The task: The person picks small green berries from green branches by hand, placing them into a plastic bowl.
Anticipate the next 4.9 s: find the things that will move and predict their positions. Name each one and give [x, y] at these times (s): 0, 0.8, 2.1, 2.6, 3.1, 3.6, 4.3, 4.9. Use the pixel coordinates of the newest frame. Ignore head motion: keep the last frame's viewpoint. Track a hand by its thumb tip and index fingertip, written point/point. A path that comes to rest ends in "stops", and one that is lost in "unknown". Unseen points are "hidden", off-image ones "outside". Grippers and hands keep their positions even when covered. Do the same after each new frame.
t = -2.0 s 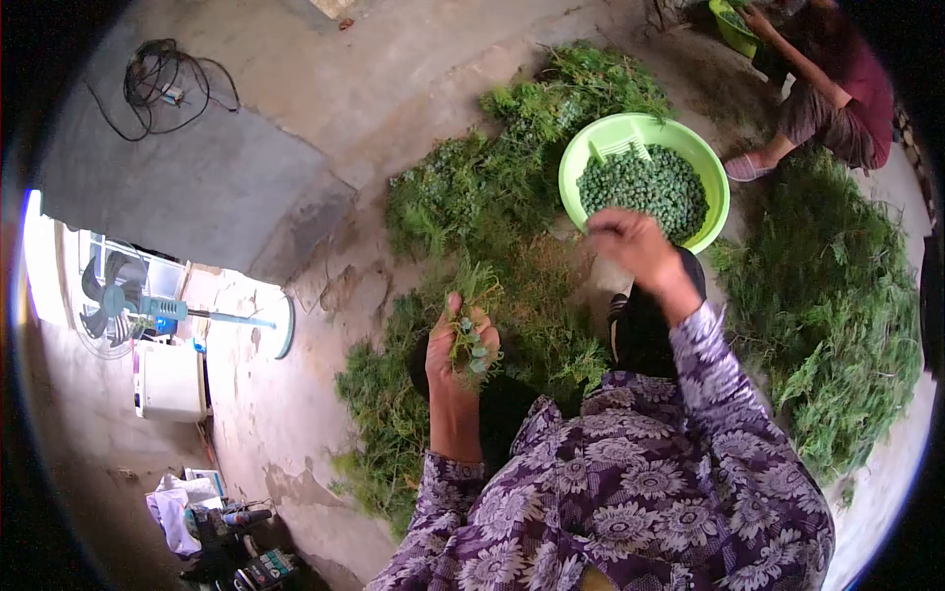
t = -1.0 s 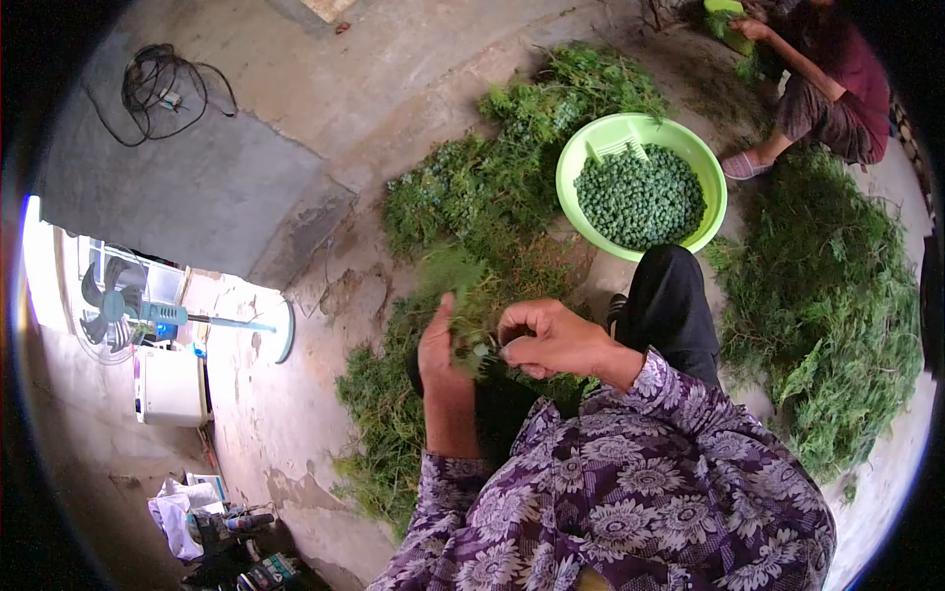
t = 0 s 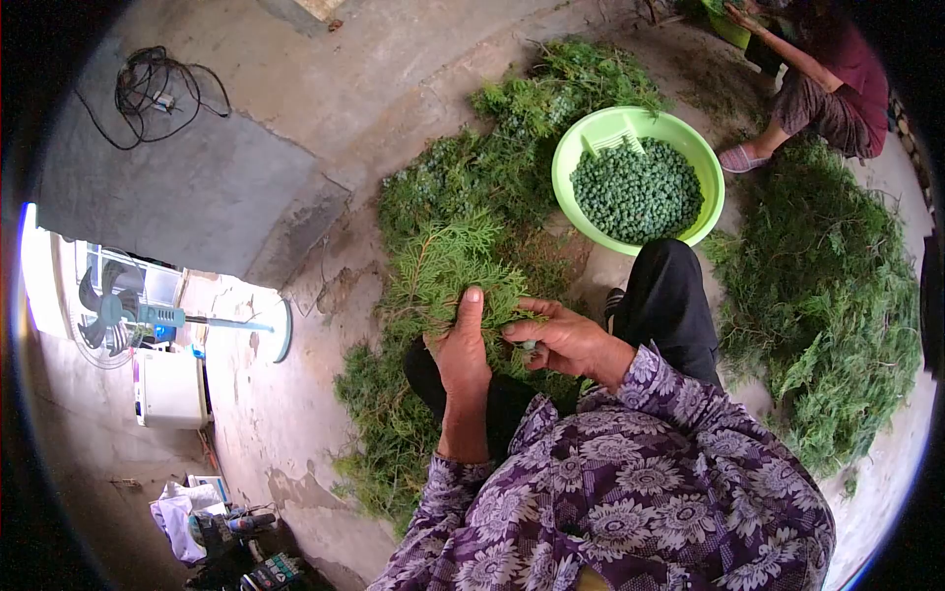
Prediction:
green cypress sprig: [453, 281] [460, 282] [310, 363] hidden hidden hidden hidden hidden
left hand: [474, 291]/[455, 278] [461, 288]/[484, 290] [283, 356]/[296, 350] [319, 348]/[337, 339] [396, 229]/[412, 221] [484, 241]/[480, 228] [471, 247]/[467, 225] [478, 242]/[473, 224]
right hand: [509, 328]/[509, 306] [502, 353]/[502, 341] [651, 206]/[645, 207] [608, 195]/[602, 200] [534, 217]/[539, 215] [546, 236]/[553, 236] [541, 236]/[543, 230] [500, 215]/[500, 221]

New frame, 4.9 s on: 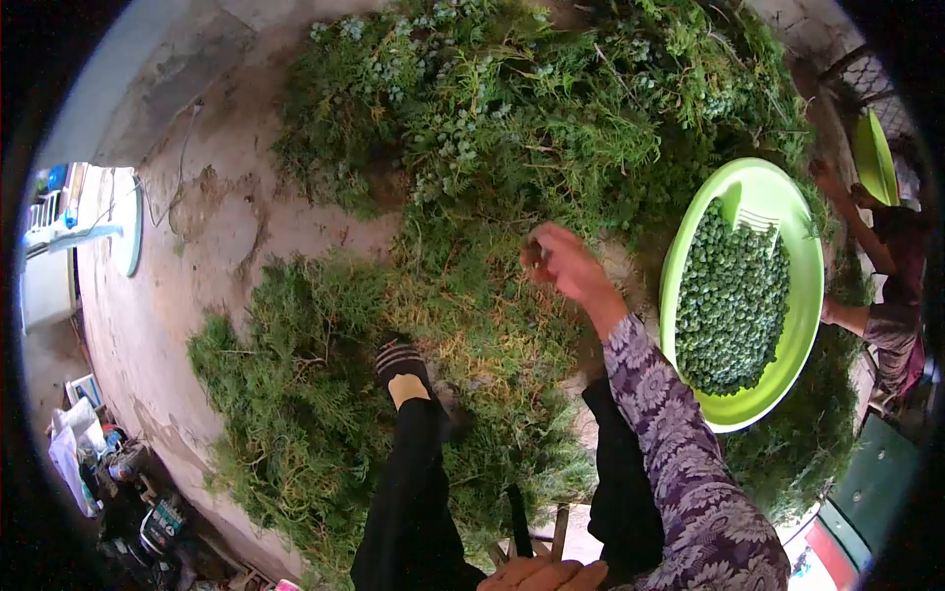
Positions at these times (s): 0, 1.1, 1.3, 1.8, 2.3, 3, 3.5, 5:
green branch with berries: hidden [523, 310] [503, 522] outside outside outside [560, 578] outside
left hand: outside/[611, 568] outside/[469, 544] outside/[484, 556] outside outside outside outside/[522, 578] outside
right hand: [542, 235]/[533, 241] [578, 453]/[613, 424] [538, 559]/[554, 544] [755, 533]/[743, 505] outside/[688, 531] [770, 465]/[756, 438] outside outside/[612, 580]

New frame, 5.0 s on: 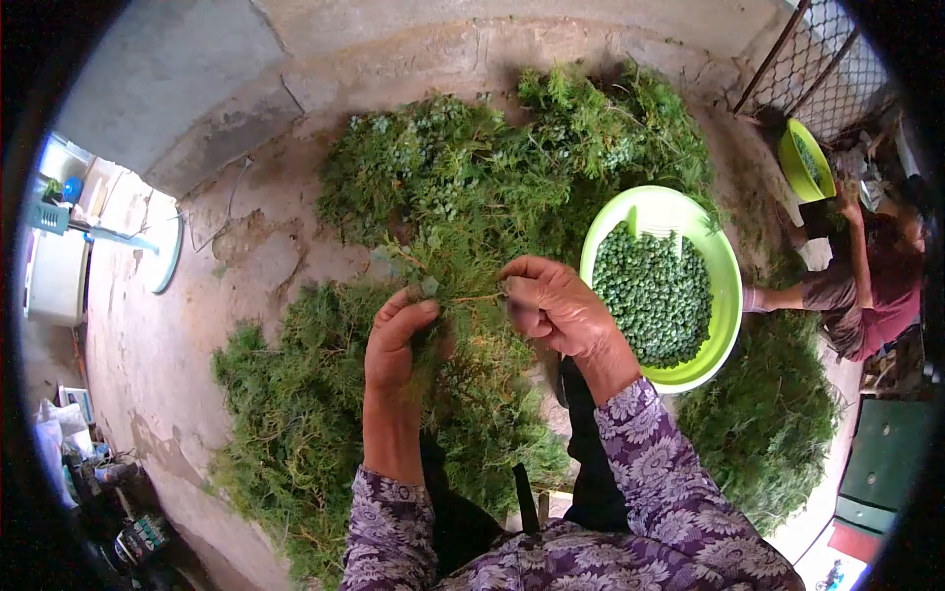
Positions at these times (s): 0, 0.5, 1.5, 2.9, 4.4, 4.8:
green branch with berries: [446, 288] [482, 288] [482, 291] [476, 293] [490, 315] [492, 331]
left hand: [427, 306]/[433, 292] [482, 312]/[484, 303] [476, 315]/[480, 308] [466, 300]/[469, 303] [480, 324]/[483, 326] [485, 334]/[481, 343]
right hand: [509, 281]/[499, 279] [543, 257]/[543, 255] [531, 268]/[529, 269] [496, 292]/[491, 287] [529, 265]/[525, 262] [530, 261]/[505, 275]

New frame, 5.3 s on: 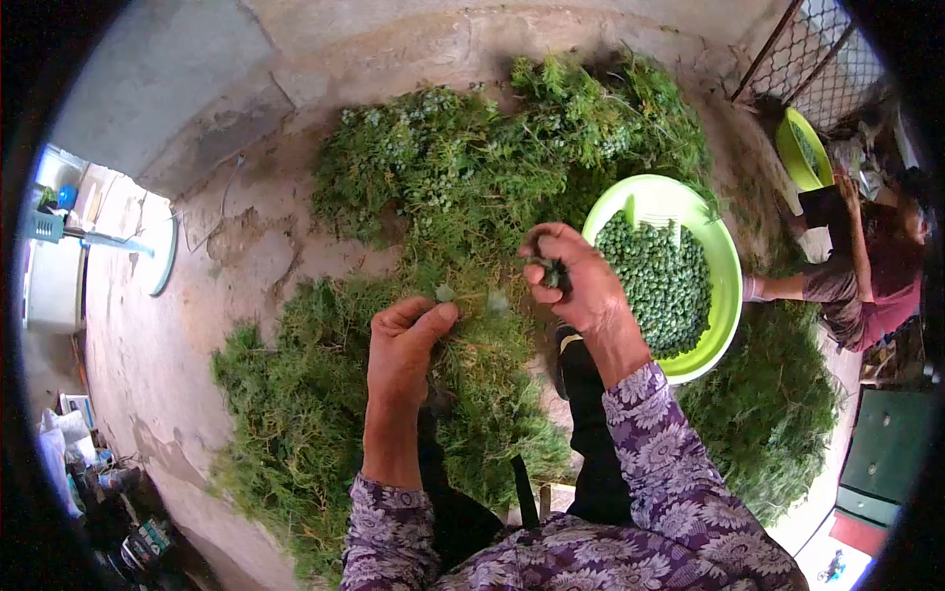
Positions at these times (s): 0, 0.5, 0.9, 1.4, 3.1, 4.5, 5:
green branch with berries: [464, 307] [455, 293] [460, 307] [450, 298] [355, 384] hidden hidden
handful of green berries: [552, 272] [506, 271] hidden hidden hidden hidden hidden
left hand: [453, 309]/[455, 316] [443, 300]/[446, 308] [448, 304]/[452, 320] [442, 301]/[444, 318] [330, 337]/[320, 342] [460, 401]/[438, 350] [411, 398]/[393, 364]
right hand: [545, 233]/[534, 237] [478, 278]/[478, 263] [542, 230]/[539, 233] [487, 284]/[483, 277] [580, 248]/[585, 234] [439, 307]/[436, 289] [458, 361]/[459, 359]

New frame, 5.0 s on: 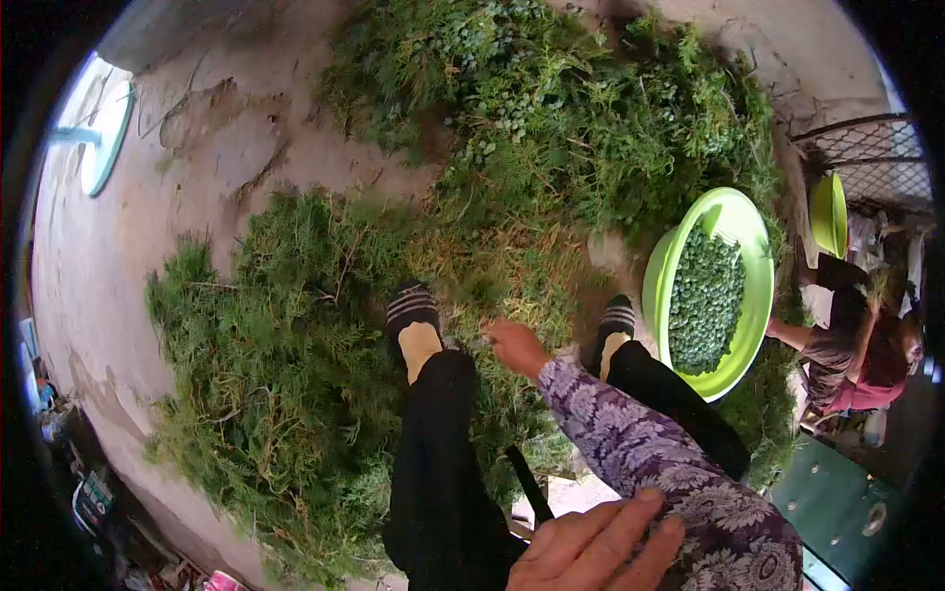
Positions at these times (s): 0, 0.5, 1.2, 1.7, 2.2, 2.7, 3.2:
small bunch of green branches: hidden hidden hidden [483, 169] [483, 169] [483, 169] [480, 202]
left hand: [654, 543]/[676, 522] [649, 557]/[670, 530] [647, 574]/[649, 559] [625, 545]/[619, 529] [619, 546]/[620, 534] [626, 541]/[627, 521] [623, 537]/[634, 514]
right hand: [493, 342]/[494, 338] [491, 318]/[494, 311] [506, 303]/[496, 295] [465, 236]/[478, 230] [485, 254]/[483, 255] [514, 193]/[542, 173] [510, 261]/[517, 252]

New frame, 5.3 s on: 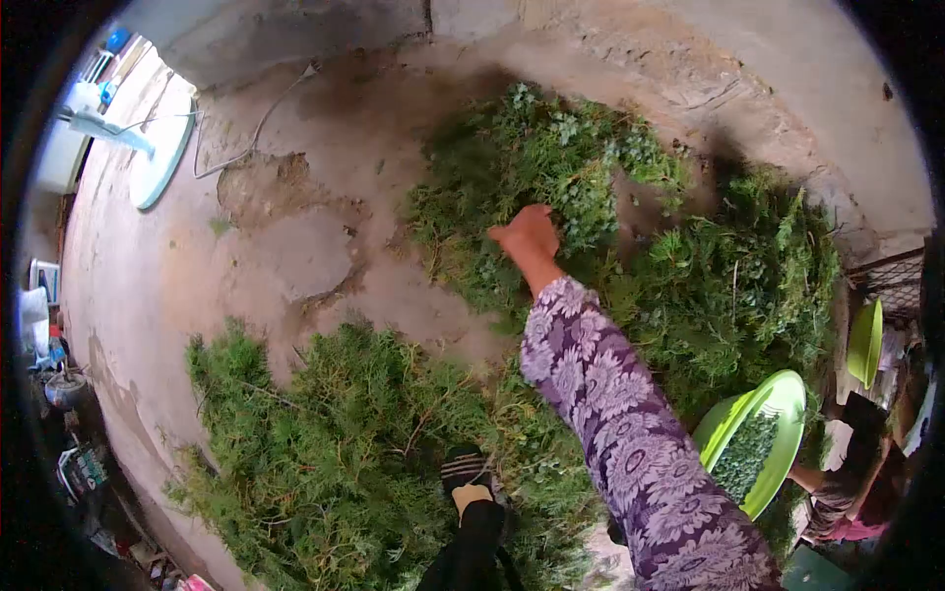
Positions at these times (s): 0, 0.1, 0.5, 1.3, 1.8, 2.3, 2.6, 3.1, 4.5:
large bunch of green branches: [487, 207] [491, 212] [508, 250] [550, 349] [550, 349] [550, 349] [550, 349] hidden hidden
berry-laden green branch: hidden hidden hidden [533, 173] [533, 173] [549, 188] [610, 322] [598, 311] hidden
leafy sprig with berry cluster: hidden hidden hidden [472, 245] [472, 245] [472, 245] [472, 245] [470, 249] outside
right hand: [502, 228]/[534, 226] [529, 233]/[548, 228] unknown

